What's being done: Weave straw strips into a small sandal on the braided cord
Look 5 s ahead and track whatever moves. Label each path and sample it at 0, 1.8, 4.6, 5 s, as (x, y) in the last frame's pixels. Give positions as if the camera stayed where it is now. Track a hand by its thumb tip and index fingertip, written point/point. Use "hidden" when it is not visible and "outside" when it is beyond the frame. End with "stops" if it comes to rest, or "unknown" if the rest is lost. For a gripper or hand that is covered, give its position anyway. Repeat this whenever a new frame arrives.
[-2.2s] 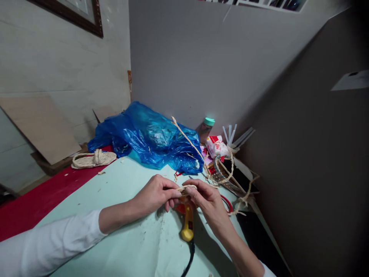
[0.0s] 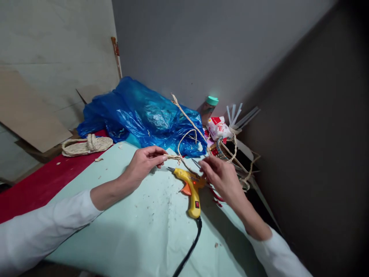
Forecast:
yellow hot glue gun: (191, 187) hidden (221, 191) (221, 190)
small folded straw braid piece: (172, 158) (164, 165) (163, 163) (164, 162)
left hand: (169, 156)/(168, 155) (163, 167)/(165, 164) (158, 161)/(160, 160) (155, 160)/(158, 158)

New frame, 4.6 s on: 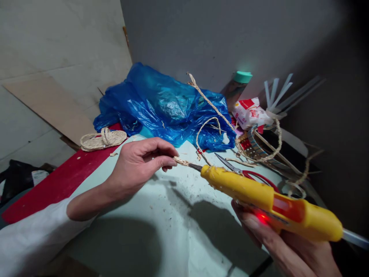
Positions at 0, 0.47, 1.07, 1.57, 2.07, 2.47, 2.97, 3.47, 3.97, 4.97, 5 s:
yellow hot glue gun: (268, 204) (267, 203) (273, 201) (277, 202) (278, 200) (278, 200) (280, 202) (262, 189) (225, 191) (203, 203) (203, 203)
small folded straw braid piece: (180, 162) (181, 160) (182, 158) (182, 157) (181, 155) (180, 154) (182, 158) (177, 147) (146, 110) (172, 136) (172, 137)
left hand: (174, 158)/(176, 157) (171, 157)/(174, 155) (170, 155)/(173, 153) (170, 152)/(172, 150) (170, 150)/(170, 147) (170, 150)/(169, 146) (172, 153)/(172, 150) (170, 144)/(168, 141) (142, 119)/(137, 114) (166, 136)/(162, 132) (166, 136)/(163, 133)
right hand: (246, 224)/(236, 199) (243, 222)/(236, 197) (245, 220)/(235, 204) (249, 220)/(241, 211) (249, 216)/(243, 217) (248, 212)/(243, 215) (248, 216)/(239, 212) (241, 206)/(250, 227) (223, 180)/(200, 194) (215, 159)/(212, 157) (212, 149)/(208, 144)

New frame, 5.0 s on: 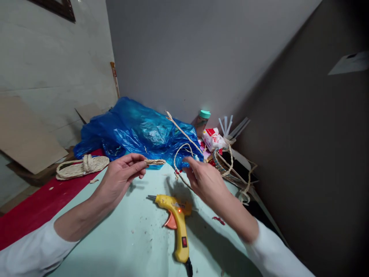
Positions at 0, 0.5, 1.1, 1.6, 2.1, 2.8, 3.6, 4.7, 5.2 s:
small folded straw braid piece: (154, 162) (161, 172) (176, 191) (184, 200) (179, 198) (179, 197) (175, 193) (178, 196) (177, 204)
long braided straw cord: (175, 162) (189, 159) (227, 167) (202, 195) (196, 197) (196, 199) (191, 198) (194, 202) (196, 214)
left hand: (150, 162)/(147, 159) (153, 169)/(152, 169) (168, 187)/(166, 183) (174, 193)/(175, 175) (171, 193)/(173, 177) (170, 192)/(173, 181) (165, 185)/(169, 180) (169, 190)/(172, 188) (173, 207)/(180, 195)
right hand: (185, 170)/(183, 166) (188, 151)/(188, 145) (232, 173)/(224, 170) (210, 196)/(206, 207) (202, 199)/(198, 210) (199, 200)/(197, 213) (193, 200)/(194, 232) (185, 203)/(185, 194) (185, 211)/(184, 204)

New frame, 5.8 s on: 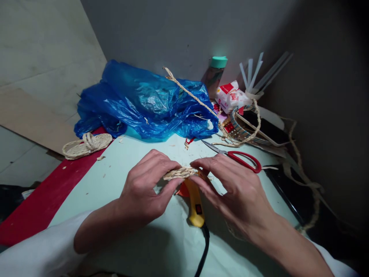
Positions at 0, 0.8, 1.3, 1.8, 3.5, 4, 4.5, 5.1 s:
small folded straw braid piece: (180, 175) (178, 178) (161, 162) (159, 161) (155, 152) (152, 152) stops
long braided straw cord: (205, 179) (200, 180) (197, 162) (173, 115) (198, 161) (257, 105) (153, 8) (131, 54)
left hand: (179, 177)/(185, 170) (183, 179)/(189, 173) (168, 159)/(173, 151) (167, 151)/(169, 146) (160, 146)/(160, 137) (157, 144)/(158, 138) (157, 139)/(156, 134) (154, 139)/(155, 134)
right hand: (194, 177)/(193, 170) (194, 181)/(189, 178) (218, 176)/(213, 174) (185, 84)/(183, 93) (188, 207)/(199, 197) unknown

